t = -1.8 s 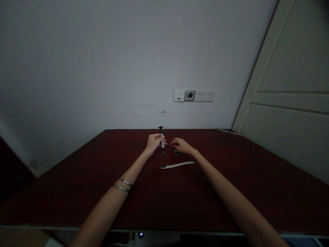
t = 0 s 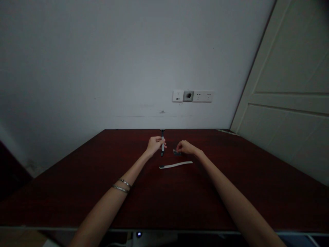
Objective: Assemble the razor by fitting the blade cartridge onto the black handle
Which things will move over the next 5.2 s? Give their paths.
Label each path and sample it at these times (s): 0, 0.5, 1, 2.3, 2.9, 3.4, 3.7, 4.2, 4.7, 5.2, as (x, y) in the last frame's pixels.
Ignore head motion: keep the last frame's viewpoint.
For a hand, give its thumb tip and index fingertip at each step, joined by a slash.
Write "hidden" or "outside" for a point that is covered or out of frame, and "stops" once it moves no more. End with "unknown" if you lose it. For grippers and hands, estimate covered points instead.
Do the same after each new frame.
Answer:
black and silver razor handle: (162, 141) (166, 143) (166, 142) (169, 144) (163, 143) (163, 141) (163, 141) (161, 141) (162, 143) (163, 144)
razor blade cartridge: (177, 150) (174, 141) (173, 142) (170, 142) (173, 138) (172, 141) (172, 143) (171, 142) (172, 143) (173, 144)
right hand: (179, 151)/(176, 152) (176, 141)/(176, 141) (175, 142)/(174, 142) (172, 143)/(172, 142) (175, 138)/(174, 138) (175, 142)/(174, 142) (174, 143)/(173, 143) (176, 140)/(175, 139) (174, 143)/(171, 142) (174, 145)/(171, 144)

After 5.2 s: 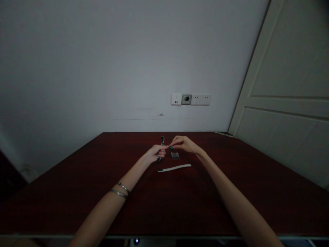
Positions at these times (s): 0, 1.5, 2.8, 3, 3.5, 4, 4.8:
black and silver razor handle: (161, 148) (160, 144) (156, 141) (157, 141) (163, 146) (168, 150) (168, 150)
razor blade cartridge: (171, 147) (170, 145) (168, 140) (172, 137) (173, 135) (170, 138) (170, 138)
left hand: (168, 147)/(166, 148) (169, 144)/(166, 145) (163, 138)/(162, 141) (159, 136)/(162, 138) (168, 145)/(166, 146) (172, 153)/(170, 151) (172, 152)/(170, 151)
right hand: (173, 148)/(170, 147) (172, 145)/(168, 145) (172, 142)/(170, 140) (175, 139)/(174, 137) (176, 137)/(175, 135) (174, 140)/(171, 138) (173, 140)/(171, 139)

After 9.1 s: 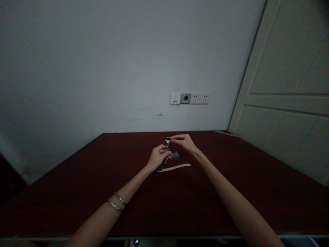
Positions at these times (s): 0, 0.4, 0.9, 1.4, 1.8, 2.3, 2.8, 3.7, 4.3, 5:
black and silver razor handle: (167, 150) (167, 150) (167, 150) (165, 148) (161, 146) (164, 147) (157, 144) (160, 145) (166, 150) (166, 150)
razor blade cartridge: (168, 138) (167, 138) (168, 138) (169, 139) (171, 144) (169, 147) (163, 145) (166, 139) stops
left hand: (172, 152)/(169, 151) (171, 152)/(169, 151) (171, 151)/(169, 151) (169, 149)/(167, 148) (167, 146)/(164, 145) (169, 147)/(166, 146) (163, 143)/(160, 142) (165, 144)/(163, 143) (172, 150)/(169, 150) (172, 150)/(169, 150)
right hand: (172, 141)/(170, 139) (172, 141)/(170, 139) (172, 141)/(170, 139) (173, 140)/(171, 138) (173, 141)/(170, 141) (169, 144)/(166, 144) (168, 143)/(166, 141) (169, 141)/(167, 139) stops

